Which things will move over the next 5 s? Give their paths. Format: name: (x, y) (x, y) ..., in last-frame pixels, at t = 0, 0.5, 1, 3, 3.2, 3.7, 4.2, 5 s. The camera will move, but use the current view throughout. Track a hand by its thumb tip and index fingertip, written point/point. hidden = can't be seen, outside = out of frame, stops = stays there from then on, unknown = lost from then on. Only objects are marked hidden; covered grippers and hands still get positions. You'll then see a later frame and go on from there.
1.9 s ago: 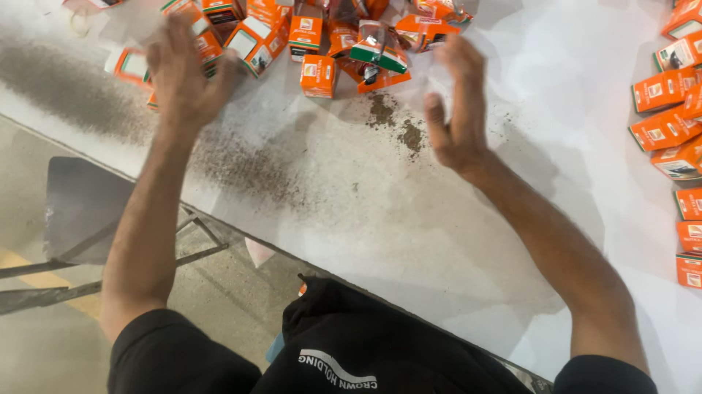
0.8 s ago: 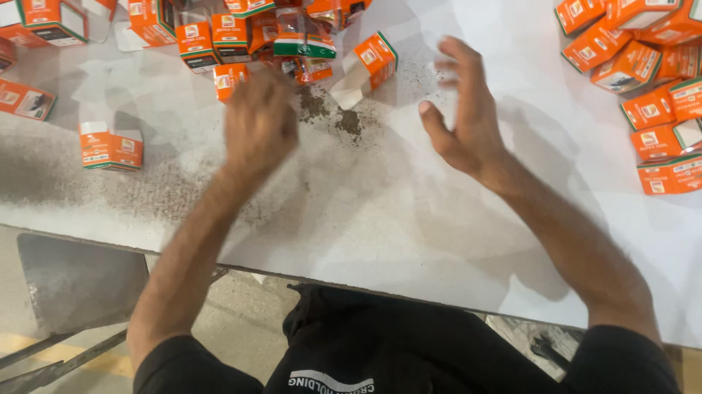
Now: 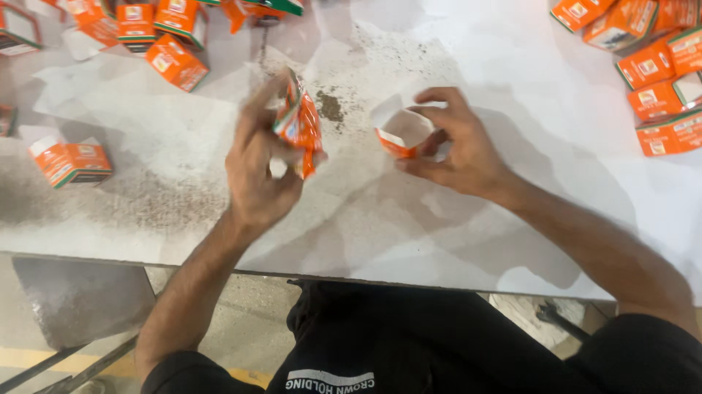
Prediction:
small orange carton: (404, 132) (369, 154) (369, 162) (468, 14) hidden hidden hidden hidden
small orange carton: hidden hidden hidden hidden (386, 67) (375, 129) (372, 136) (361, 134)
orange and green plastic parts pouch: (298, 123) (374, 170) (373, 160) hidden hidden hidden hidden hidden
orange and green plastic parts pouch: hidden hidden hidden hidden hidden (284, 51) (379, 147) (357, 137)
left hand: (322, 152)/(295, 149) (375, 183)/(369, 158) (370, 150)/(351, 127) (202, 25)/(206, 9) (329, 93)/(340, 77) (267, 69)/(269, 52) (372, 160)/(367, 138) (360, 136)/(357, 120)
right hand: (400, 168)/(401, 113) (373, 176)/(378, 144) (371, 187)/(377, 142) (380, 136)/(405, 70) (369, 152)/(383, 91) (371, 158)/(377, 107) (379, 162)/(381, 122) (371, 164)/(367, 128)

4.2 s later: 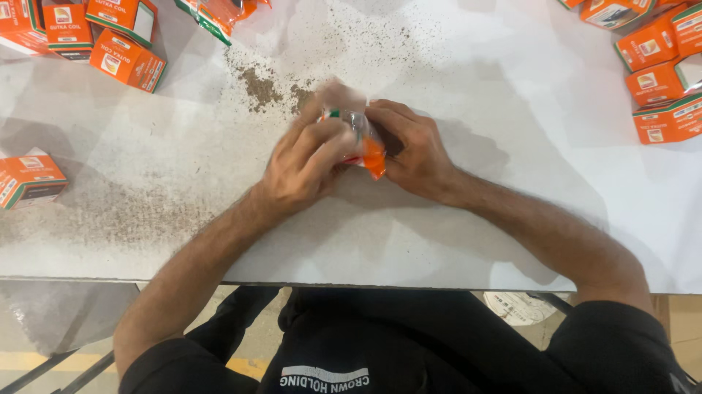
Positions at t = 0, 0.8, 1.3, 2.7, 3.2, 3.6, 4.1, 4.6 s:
small orange carton: (353, 129) (341, 128) (345, 133) outside stops
small orange carton: hidden hidden hidden hidden (352, 121) (355, 112) (362, 110) (349, 114)
orange and green plastic parts pouch: (360, 142) (337, 130) hidden hidden hidden hidden hidden hidden
orange and green plastic parts pouch: (223, 15) (223, 15) (223, 15) (223, 15) (258, 2) (359, 125) (370, 121) (355, 119)
left hand: (354, 156)/(345, 134) (340, 129)/(336, 111) (330, 137)/(342, 115) outside (255, 13)/outside (348, 152)/(348, 144) (364, 126)/(352, 118) (353, 111)/(338, 104)
right hand: (362, 155)/(363, 112) (353, 158)/(346, 121) (354, 155)/(362, 126) (352, 136)/(379, 57) (352, 151)/(351, 97) (357, 151)/(356, 108) (358, 145)/(363, 107) (357, 156)/(371, 90)

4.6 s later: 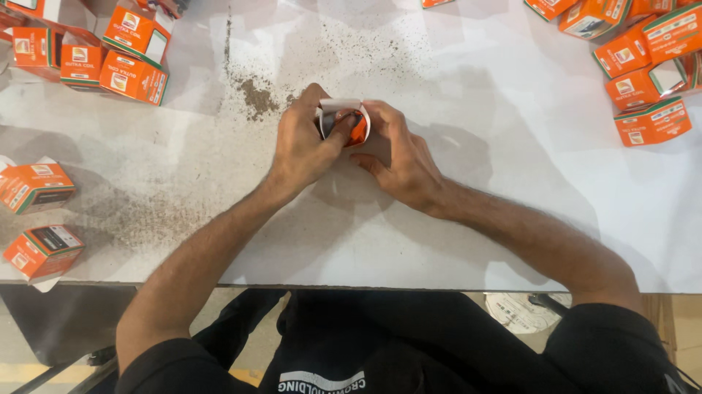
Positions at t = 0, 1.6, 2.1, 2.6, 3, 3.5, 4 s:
small orange carton: (344, 123) (354, 132) (443, 8) stops
orange and green plastic parts pouch: hidden hidden hidden outside (279, 68) (348, 136) (340, 118)
left hand: (349, 120)/(334, 114) (332, 143)/(341, 128) unknown
right hand: (353, 163)/(365, 100) (369, 129)/(367, 83) (355, 122)/(382, 55) (349, 151)/(352, 99) (352, 160)/(354, 110) (361, 150)/(355, 107) (353, 153)/(359, 99)

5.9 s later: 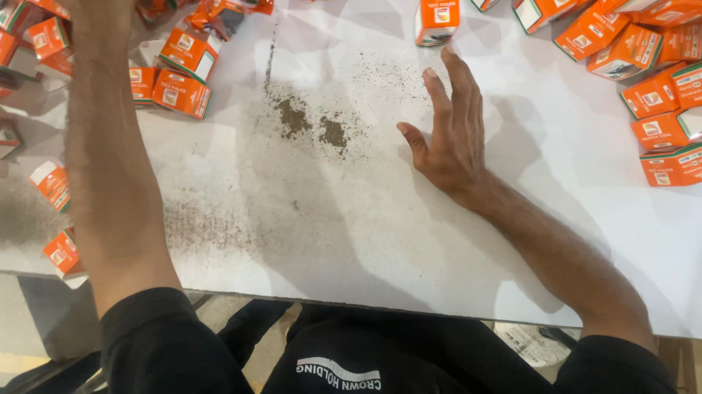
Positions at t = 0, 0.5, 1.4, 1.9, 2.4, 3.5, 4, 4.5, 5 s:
small orange carton: hidden (304, 58) (385, 153) (374, 147) (370, 141) (378, 150) (501, 31) stops
small orange carton: (189, 54) (189, 54) (189, 54) (189, 54) (189, 54) (189, 54) (329, 141) (390, 133) (382, 138)
orange and green plastic parts pouch: hidden hidden (372, 161) (378, 145) hidden hidden hidden hidden hidden
right hand: (395, 124)/(428, 73) (373, 155)/(402, 95) (378, 174)/(382, 135) (376, 173)/(383, 130) (374, 170)/(375, 135) (379, 168)/(392, 139) (375, 172)/(380, 107) (381, 158)/(392, 109) (382, 162)/(385, 124)

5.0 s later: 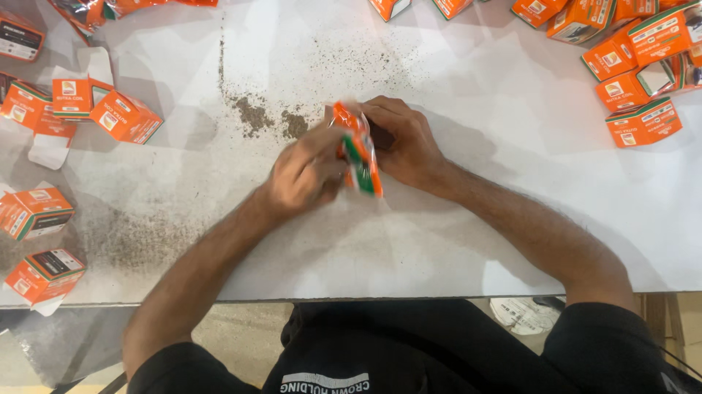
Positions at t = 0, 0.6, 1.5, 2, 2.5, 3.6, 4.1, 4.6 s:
small orange carton: (347, 126) (347, 127) (345, 128) (347, 132) (347, 125) (433, 29) stops
small orange carton: (126, 117) (126, 117) (126, 117) (126, 117) (126, 117) (339, 151) (350, 155) (345, 149)
orange and green plastic parts pouch: (358, 149) (350, 129) (342, 119) hidden hidden hidden hidden hidden
orange and green plastic parts pouch: hidden hidden hidden (37, 173) (37, 173) (37, 173) (272, 208) (348, 161)
left hand: (344, 151)/(337, 149) (335, 122)/(334, 119) (343, 123)/(340, 116) (352, 146)/(348, 118) (356, 159)/(345, 146) (176, 146)/(120, 137) (282, 196)/(287, 184) (357, 174)/(348, 147)
right hand: (353, 150)/(350, 111) (349, 157)/(353, 108) (345, 148)/(358, 129) (359, 147)/(367, 111) (366, 144)/(371, 101) (346, 180)/(341, 121) (360, 179)/(356, 139) (347, 183)/(352, 144)

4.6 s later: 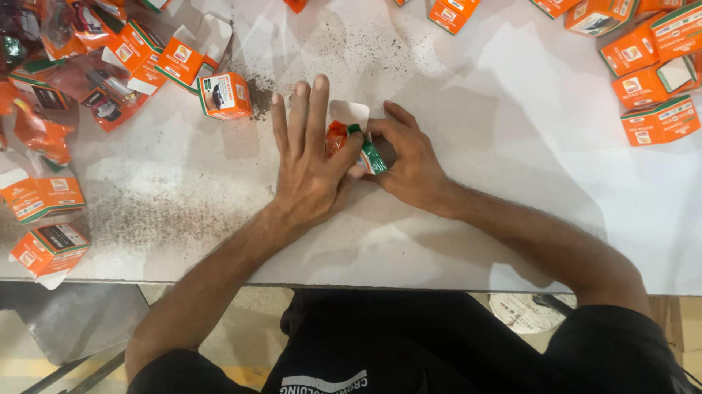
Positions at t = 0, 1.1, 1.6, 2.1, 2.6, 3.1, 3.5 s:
small orange carton: (351, 138) (344, 145) (347, 145) (353, 150) (353, 149) (401, 58) (420, 27)
small orange carton: (226, 95) (226, 95) (226, 95) (226, 95) (226, 95) (226, 95) (365, 138)
left hand: (363, 164)/(354, 136) (342, 146)/(343, 130) (350, 166)/(348, 151) (346, 171)/(347, 163) (340, 172)/(352, 161) (262, 142)/(283, 110) (316, 145)/(332, 109)
right hand: (352, 173)/(359, 133) (355, 167)/(355, 144) (363, 165)/(376, 139) (362, 168)/(374, 141) (358, 165)/(369, 141) (379, 112)/(398, 65) (364, 149)/(361, 97)

